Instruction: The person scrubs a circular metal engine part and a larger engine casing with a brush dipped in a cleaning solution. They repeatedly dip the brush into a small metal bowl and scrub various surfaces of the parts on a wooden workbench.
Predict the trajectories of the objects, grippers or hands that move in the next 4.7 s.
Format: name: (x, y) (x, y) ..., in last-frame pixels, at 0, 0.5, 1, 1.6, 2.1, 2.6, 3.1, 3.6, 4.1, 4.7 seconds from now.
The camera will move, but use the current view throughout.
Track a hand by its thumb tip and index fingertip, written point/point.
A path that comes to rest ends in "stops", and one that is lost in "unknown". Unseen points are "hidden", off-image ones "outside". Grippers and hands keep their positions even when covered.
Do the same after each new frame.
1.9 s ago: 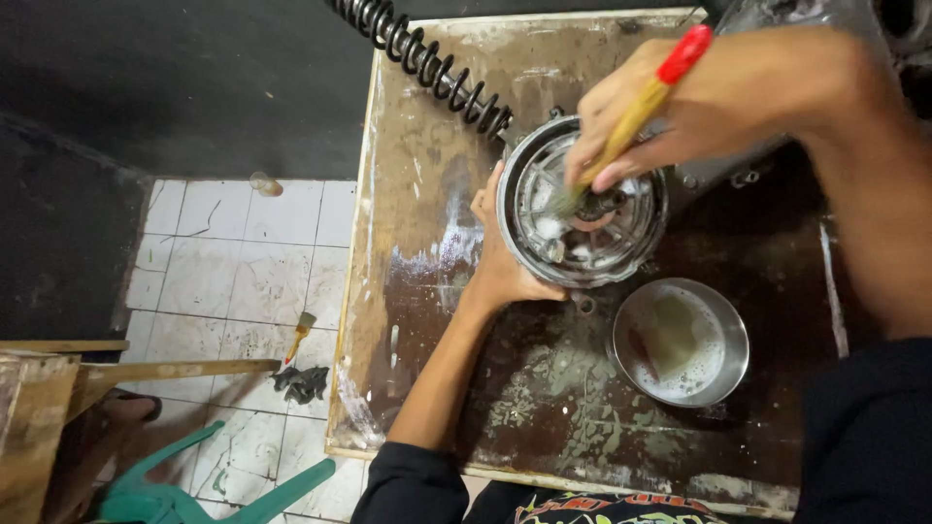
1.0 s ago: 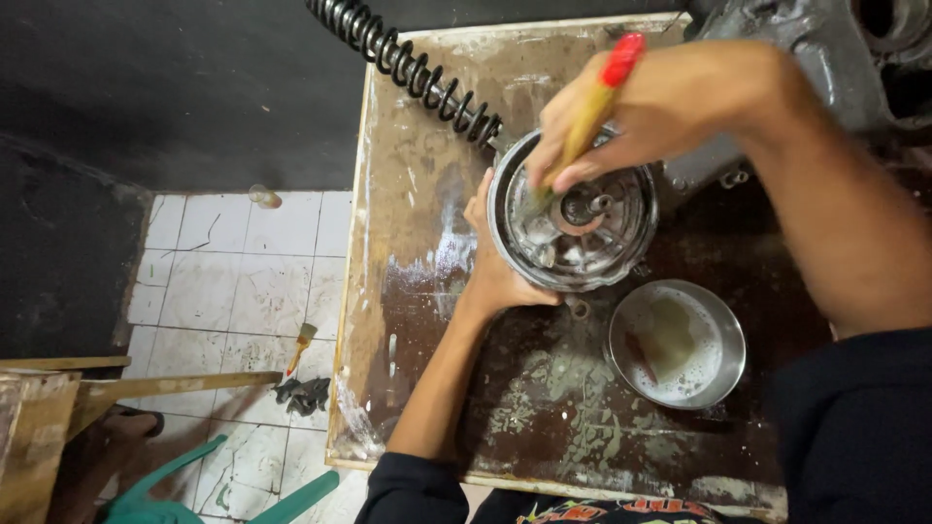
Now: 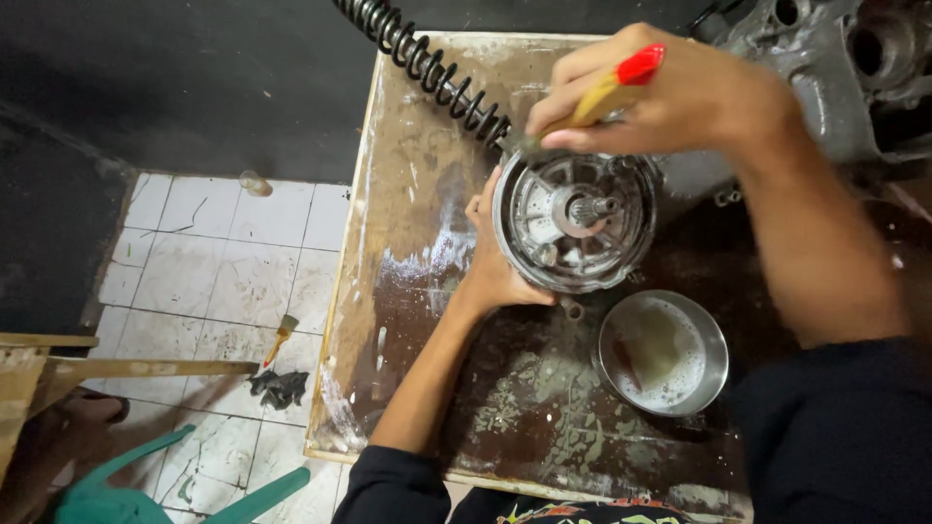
yellow paintbrush with red tip: (590, 106) (704, 221) (591, 294) (698, 275) (695, 252) (685, 272) (713, 226) (748, 158) (712, 102) (729, 155)
metal engine casing with round hub and shock spring: (714, 138) (697, 133) (701, 145) (698, 128) (715, 140) (712, 146) (714, 142) (715, 130) (726, 130) (714, 125)
left hand: (564, 303)/(501, 173) (559, 302)/(491, 171) (564, 301)/(511, 177) (564, 296)/(518, 172) (501, 214)/(530, 130) (543, 193)/(569, 137) (516, 195)/(564, 139) (519, 198)/(557, 138) (517, 206)/(544, 135) (510, 210)/(506, 117)
right hand: (560, 156)/(545, 134) (646, 227)/(641, 247) (532, 247)/(537, 216) (633, 279)/(615, 262) (631, 232)/(624, 233) (638, 241)/(622, 243) (654, 213)/(646, 238) (698, 139)/(684, 141) (654, 120)/(652, 106) (660, 168)/(650, 180)

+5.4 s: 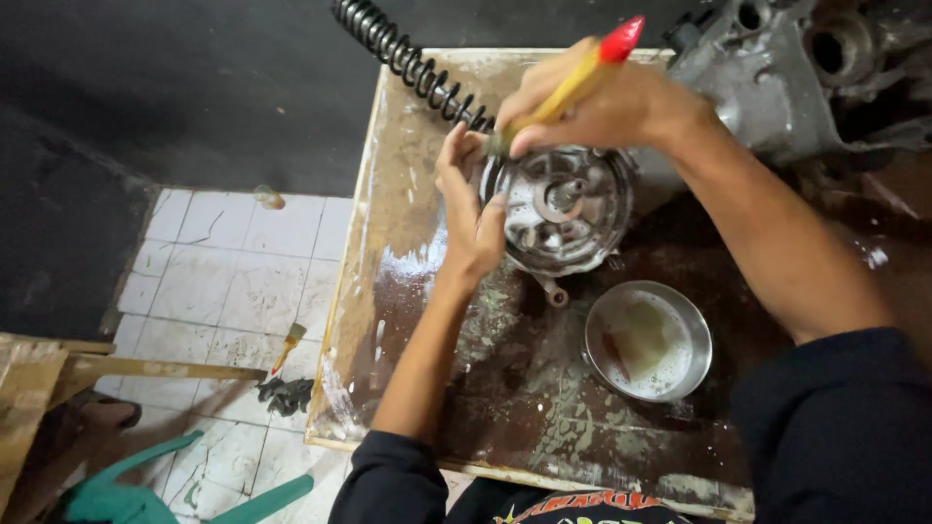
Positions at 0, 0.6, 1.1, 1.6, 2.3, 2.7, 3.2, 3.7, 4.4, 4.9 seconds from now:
yellow paintbrush with red tip: (568, 87) (508, 142) (463, 171) (537, 90) (569, 143) (585, 136) (537, 241) (602, 122) (568, 190) (558, 166)
metal engine casing with round hub and shock spring: (692, 131) (687, 110) (684, 112) (685, 120) (689, 110) (680, 131) (656, 128) stops
left hand: (496, 199)/(456, 126) (454, 220)/(445, 151) (445, 215)/(455, 157) (458, 211)/(469, 152) (468, 208)/(473, 149) (460, 206)/(477, 154) (456, 201)/(477, 155) (447, 199)/(480, 159) stops
right hand: (511, 139)/(505, 124) (500, 184)/(472, 175) (468, 196)/(485, 187) (519, 102)/(530, 109) (503, 194)/(529, 179) (538, 179)/(546, 144) (486, 246)/(516, 237) (545, 159)/(575, 136) (525, 204)/(530, 197) (525, 148)/(552, 164)

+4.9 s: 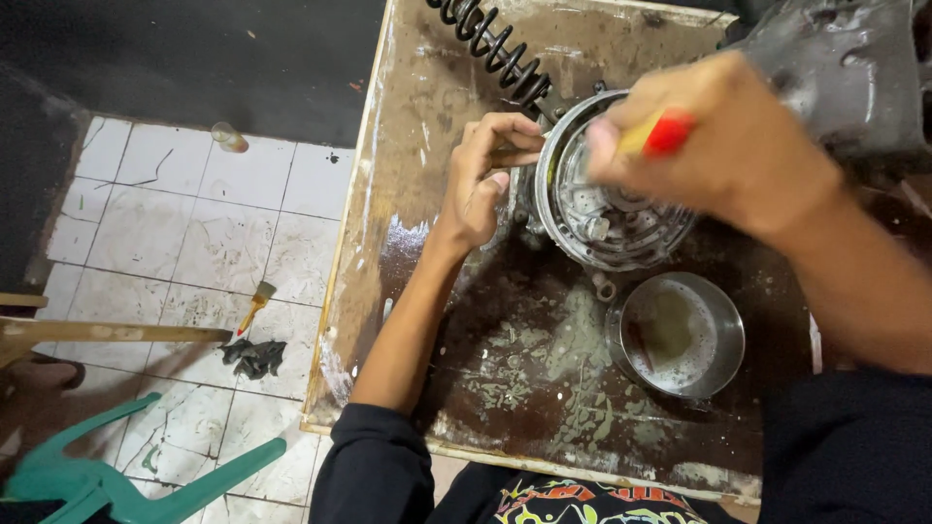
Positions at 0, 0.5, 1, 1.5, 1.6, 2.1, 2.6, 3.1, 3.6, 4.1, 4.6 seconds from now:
yellow paintbrush with red tip: (635, 141) (796, 45) (734, 85) (789, 208) (808, 234) (796, 264) (761, 276) (811, 222) (829, 198) (797, 233) (819, 219)
left hand: (500, 168)/(528, 125) (500, 170)/(525, 127) (506, 167)/(528, 129) (507, 166)/(527, 129) (507, 168)/(524, 131) (499, 153)/(515, 131) (501, 152)/(521, 139) (505, 149)/(524, 137) (508, 148)/(523, 137) (506, 149)/(522, 137) (517, 153)/(526, 135)
right hand: (599, 115)/(625, 137) (691, 54)/(671, 41) (663, 131)/(640, 105) (716, 199)/(700, 186) (714, 222)/(699, 204) (684, 263)/(689, 216) (668, 246)/(663, 240) (748, 201)/(730, 211) (738, 192)/(730, 165) (788, 207)/(750, 210) (856, 188)/(784, 197)

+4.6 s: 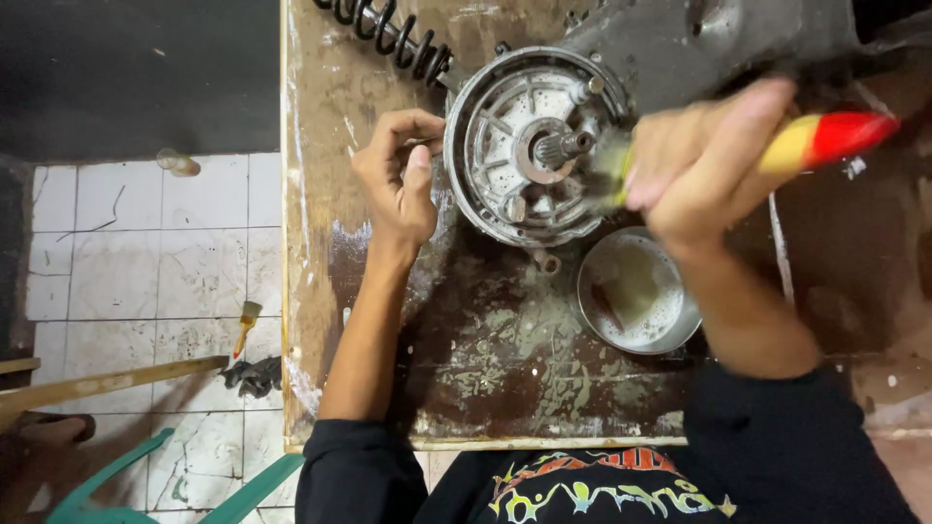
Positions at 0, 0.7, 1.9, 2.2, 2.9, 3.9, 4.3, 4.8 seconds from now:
yellow paintbrush with red tip: (743, 157) (729, 140) (718, 208) (712, 173) (754, 125) (718, 166) (717, 133) (814, 72)
metal engine casing with round hub and shock spring: (679, 41) (678, 30) (684, 48) (685, 47) (684, 42) (707, 63) (686, 48) (669, 37)
left hand: (420, 145)/(432, 121) (423, 150)/(426, 124) (439, 158)/(436, 127) (445, 153)/(437, 126) (486, 192)/(489, 133) (541, 207)/(428, 114) (520, 202)/(438, 151) (529, 234)/(425, 185)
right hand: (775, 117)/(704, 139) (743, 90)/(691, 123) (696, 190)/(656, 201) (717, 152)/(689, 146) (733, 96)/(711, 112) (672, 133)/(648, 119) (674, 110)/(643, 107) (779, 38)/(767, 38)

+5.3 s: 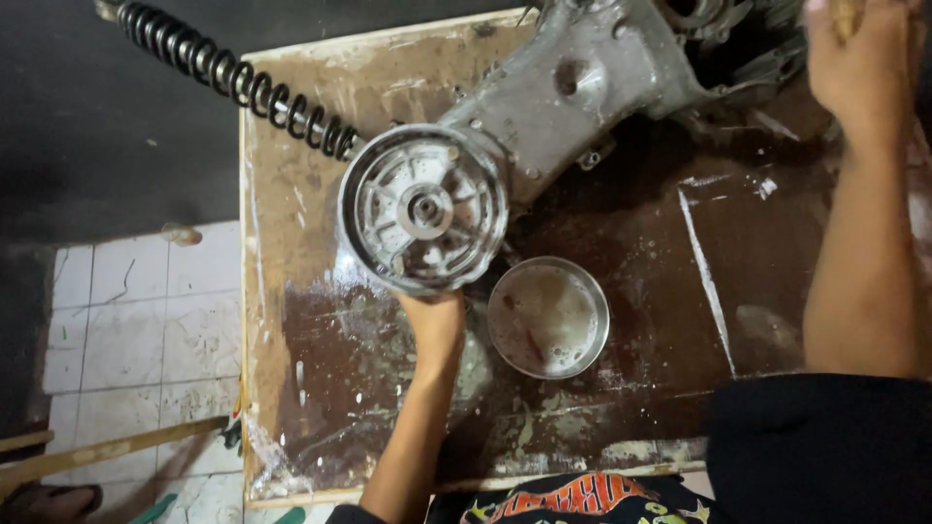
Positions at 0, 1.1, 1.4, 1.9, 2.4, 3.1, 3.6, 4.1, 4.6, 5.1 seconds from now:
yellow paintbrush with red tip: (845, 17) (790, 62) (795, 132) (794, 167) (578, 296) (576, 305) (557, 328) (705, 247) (714, 102) (870, 34)
metal engine casing with round hub and shock spring: (548, 96) (516, 94) (521, 105) (531, 116) (549, 110) (567, 121) (567, 121) (543, 129) (545, 125) (540, 117)
left hand: (460, 259)/(402, 237) (383, 219)/(376, 190) (365, 207)/(372, 208) (363, 206)/(366, 195) (366, 216)/(366, 217) (288, 225)/(247, 164) (291, 196)/(272, 140) (305, 146)/(312, 100) (357, 176)/(351, 112) (351, 167)/(348, 125)
right hand: (825, 21)/(851, 3) (778, 102)/(794, 101) (777, 155)/(794, 178) (779, 179)/(779, 189) (570, 308)/(558, 292) (569, 305)/(565, 276) (577, 324)/(565, 293) (644, 254)/(641, 242) (693, 77)/(709, 60) outside/(811, 4)

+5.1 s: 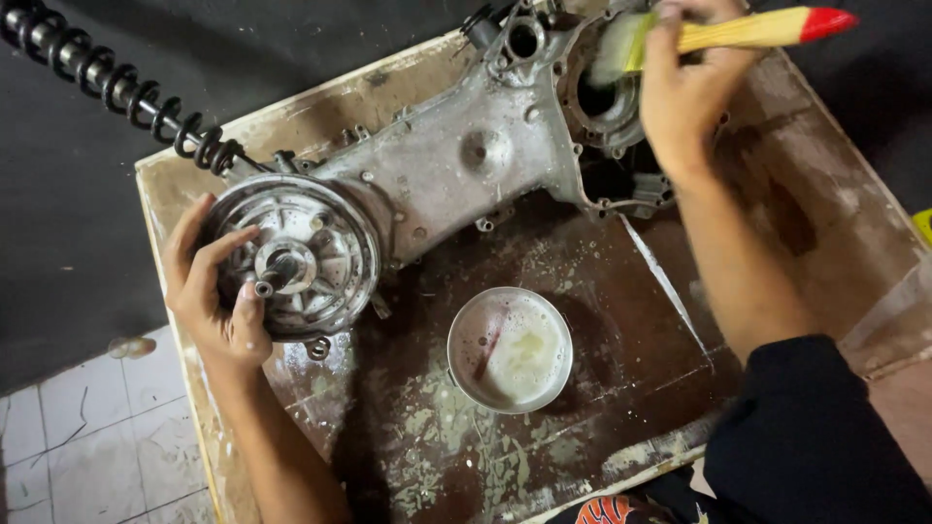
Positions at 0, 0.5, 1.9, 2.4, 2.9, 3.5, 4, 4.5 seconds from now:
yellow paintbrush with red tip: (721, 35) (724, 12) (699, 54) hidden hidden hidden (539, 12) hidden
left hand: (253, 282)/(249, 233) (248, 275)/(253, 232) (253, 271)/(258, 231) (235, 283)/(215, 215) (222, 279)/(199, 208) (237, 271)/(219, 212) (229, 274)/(220, 220) (226, 278)/(225, 230)
right hand: (660, 13)/(661, 18) (658, 18)/(659, 18) (646, 31)/(647, 27) unknown

